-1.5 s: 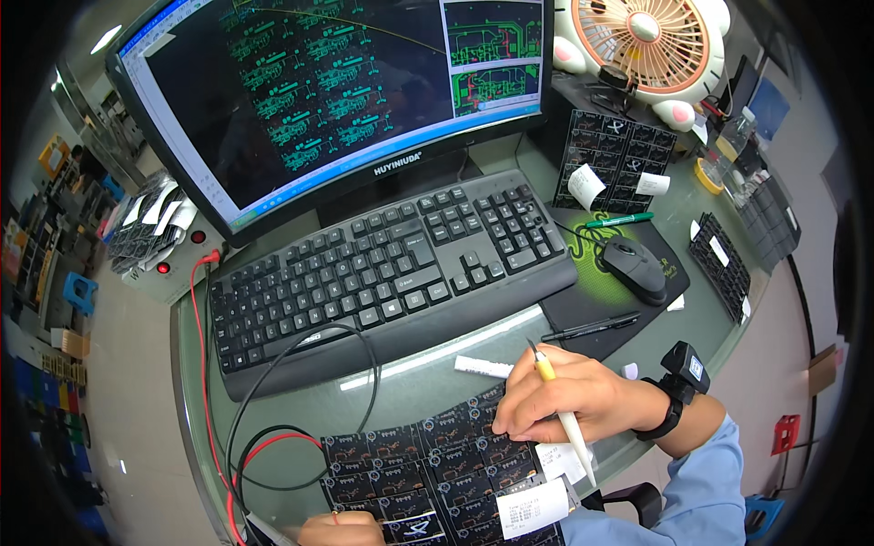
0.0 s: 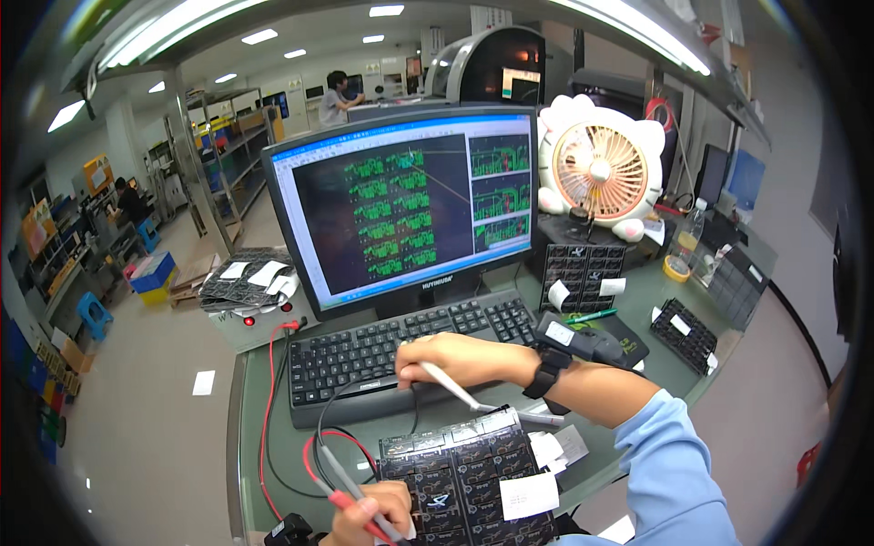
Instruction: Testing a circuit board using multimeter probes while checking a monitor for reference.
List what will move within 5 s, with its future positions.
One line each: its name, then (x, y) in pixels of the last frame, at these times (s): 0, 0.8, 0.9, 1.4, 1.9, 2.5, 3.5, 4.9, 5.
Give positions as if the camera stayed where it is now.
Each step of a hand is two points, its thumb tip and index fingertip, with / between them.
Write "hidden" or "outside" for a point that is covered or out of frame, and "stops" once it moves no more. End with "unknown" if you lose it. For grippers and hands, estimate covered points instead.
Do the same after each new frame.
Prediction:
black circuit board panel: (462, 491) (376, 494) (434, 499) (497, 489) stops
red multimeter probe: (362, 517) (312, 469) (307, 464) (361, 420) (391, 437) (397, 443) stops
gray multimeter probe: (356, 494) (293, 434) (287, 427) (357, 398) (386, 419) (387, 425) (385, 428) (392, 425) (391, 425)
white craft knife with yellow collar: (449, 385) (507, 405) (533, 401) (567, 415) (567, 420) (561, 427) (562, 430) (604, 360) (604, 360)
left hand: (367, 494)/(392, 532) (282, 430)/(332, 424) (290, 430)/(336, 434) (341, 373)/(381, 390) (424, 437)/(424, 427) (428, 444)/(430, 431) (433, 449)/(428, 441) stops
right hand: (406, 377)/(408, 378) (438, 409)/(432, 409) (470, 408)/(464, 413) (522, 424)/(520, 425) (533, 433)/(526, 429) (532, 439)/(522, 429) (533, 443)/(531, 434) (589, 360)/(591, 341) (589, 360)/(591, 341)

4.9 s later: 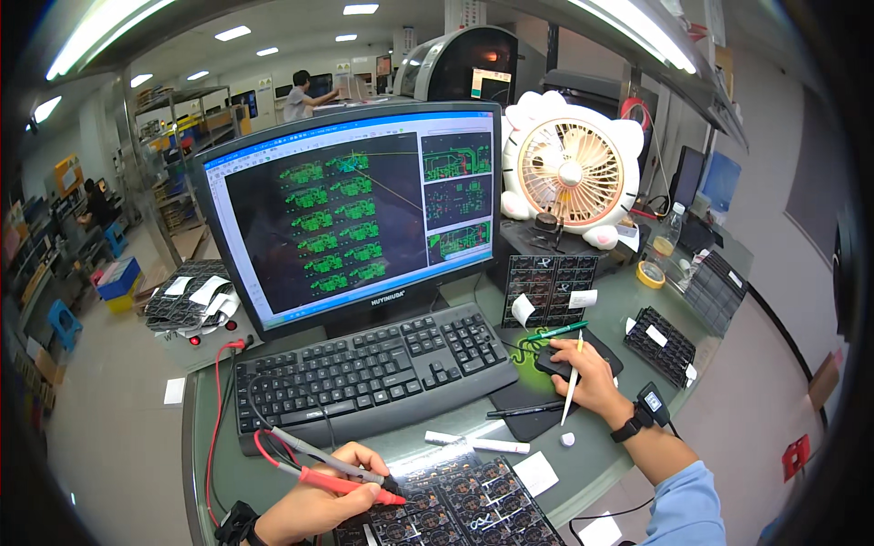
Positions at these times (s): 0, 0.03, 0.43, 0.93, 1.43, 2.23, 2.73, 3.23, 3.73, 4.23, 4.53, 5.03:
gray multimeter probe: (337, 464) (337, 464) (338, 465) (339, 457) (313, 452) (509, 444) (507, 454) (505, 469) (507, 472) (507, 473) (506, 473) (499, 470)
white craft knife with yellow collar: (572, 379) (572, 379) (572, 380) (573, 387) (384, 464) (525, 446) (516, 455) (510, 467) (511, 470) (513, 472) (513, 473) (500, 475)
left hand: (384, 488)/(383, 474) (385, 488)/(383, 474) (383, 488)/(383, 474) (385, 487)/(387, 472) (379, 490)/(389, 479) (381, 500)/(386, 475) (383, 496)/(381, 476) (383, 495)/(372, 479) (394, 495)/(371, 472) (396, 497)/(373, 471) stops
right hand: (557, 379)/(558, 360) (557, 379)/(558, 360) (558, 380)/(559, 362) (531, 371)/(520, 367) (338, 477)/(336, 451) (477, 471)/(484, 454) (471, 484)/(477, 463) (471, 499)/(475, 477) (470, 498)/(476, 476) (468, 499)/(476, 477) (469, 499)/(476, 477) (455, 498)/(465, 478)

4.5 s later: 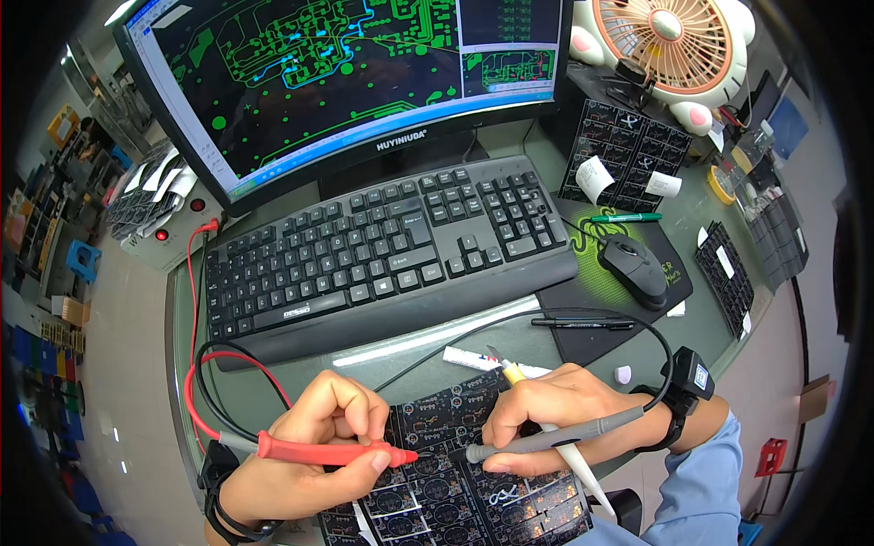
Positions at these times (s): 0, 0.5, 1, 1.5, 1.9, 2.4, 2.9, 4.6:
red multimeter probe: (336, 453) (340, 461) (344, 465) (345, 470) (343, 464) (355, 463) (362, 470) (349, 465)
gray multimeter probe: (552, 438) (543, 435) (542, 429) (542, 424) (542, 415) (520, 415) (522, 424) (543, 433)
white craft knife with yellow collar: (560, 441) (543, 444) (529, 442) (532, 444) (531, 436) (522, 449) (520, 455) (532, 448)
left hand: (392, 459)/(353, 421) (398, 464)/(363, 430) (403, 465)/(367, 430) (403, 468)/(368, 433) (402, 464)/(367, 429) (399, 459)/(374, 441) (399, 462)/(381, 444) (406, 467)/(372, 433)
right hand: (493, 470)/(508, 438) (475, 470)/(493, 441) (465, 465)/(488, 430) (466, 465)/(489, 431) (464, 459)/(491, 426) (455, 458)/(483, 426) (456, 465)/(481, 433) (465, 477)/(486, 442)

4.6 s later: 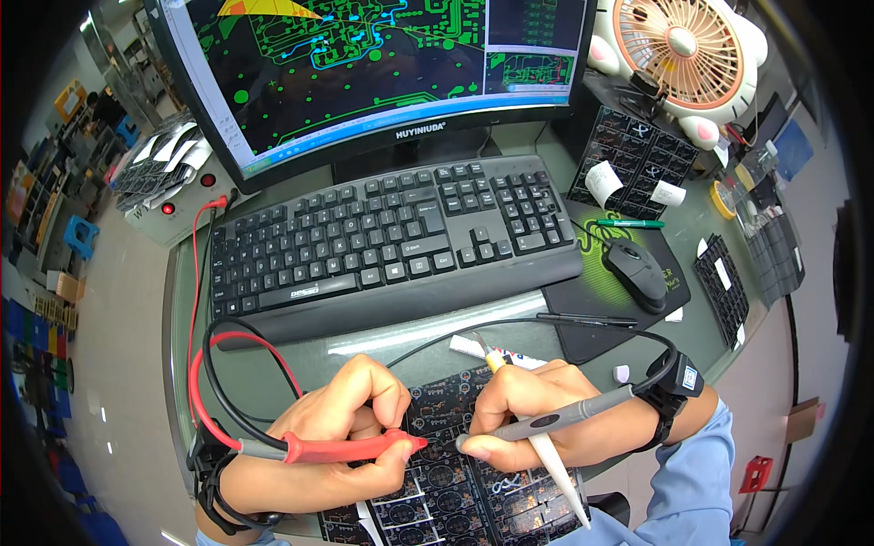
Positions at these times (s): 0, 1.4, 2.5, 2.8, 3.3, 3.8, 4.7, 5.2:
black circuit board panel: (471, 494) (471, 494) (471, 494) (471, 494) (471, 494) (474, 501) (612, 379) (559, 366)
red multimeter probe: (354, 449) (303, 444) (325, 507) (298, 505) (317, 510) (302, 498) (261, 485) (314, 516)
gray multimeter probe: (549, 422) (286, 361) (307, 453) (288, 458) (303, 463) (284, 453) (220, 455) (266, 481)
white craft knife with yellow collar: (538, 437) (563, 389) (540, 493) (587, 487) (508, 440) (576, 498) (707, 457) (662, 449)
white paint marker: hidden hidden (509, 457) (534, 496) (493, 419) (550, 520) (722, 484) (670, 464)
white marker cap: (460, 344) (460, 344) (404, 463) (392, 479) (387, 476) (372, 455) (283, 377) (353, 408)
left hand: (411, 453)/(379, 416) (352, 454)/(350, 435) (372, 533)/outside (360, 543)/outside (354, 536)/(393, 539) (331, 512)/(382, 529) (217, 438)/(326, 491) (278, 494)/(403, 508)
right hand: (471, 464)/(493, 429) (470, 384)/(472, 357) (416, 507)/(440, 449) (464, 479)/(487, 444) (440, 436)/(468, 413) (503, 488)/(499, 478) (688, 401)/(696, 372) (631, 392)/(638, 360)

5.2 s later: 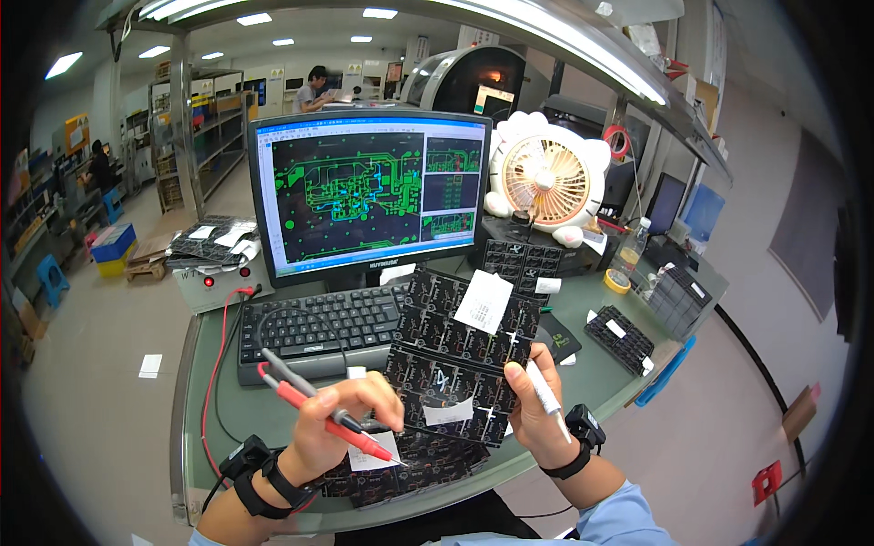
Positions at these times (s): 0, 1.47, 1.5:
black circuit board panel: (460, 356) (422, 448) (422, 448)
gray multimeter probe: (311, 392) (331, 399) (330, 399)
white craft knife with yellow collar: (553, 405) (502, 386) (502, 380)
white paint marker: (539, 385) (471, 368) (469, 365)
white marker cap: (356, 373) (380, 422) (379, 422)
left hand: (324, 386)/(384, 426) (364, 428)/(349, 466) (363, 429)/(349, 465)
right hand: (509, 368)/(511, 354) (444, 384)/(452, 382) (445, 376)/(451, 377)

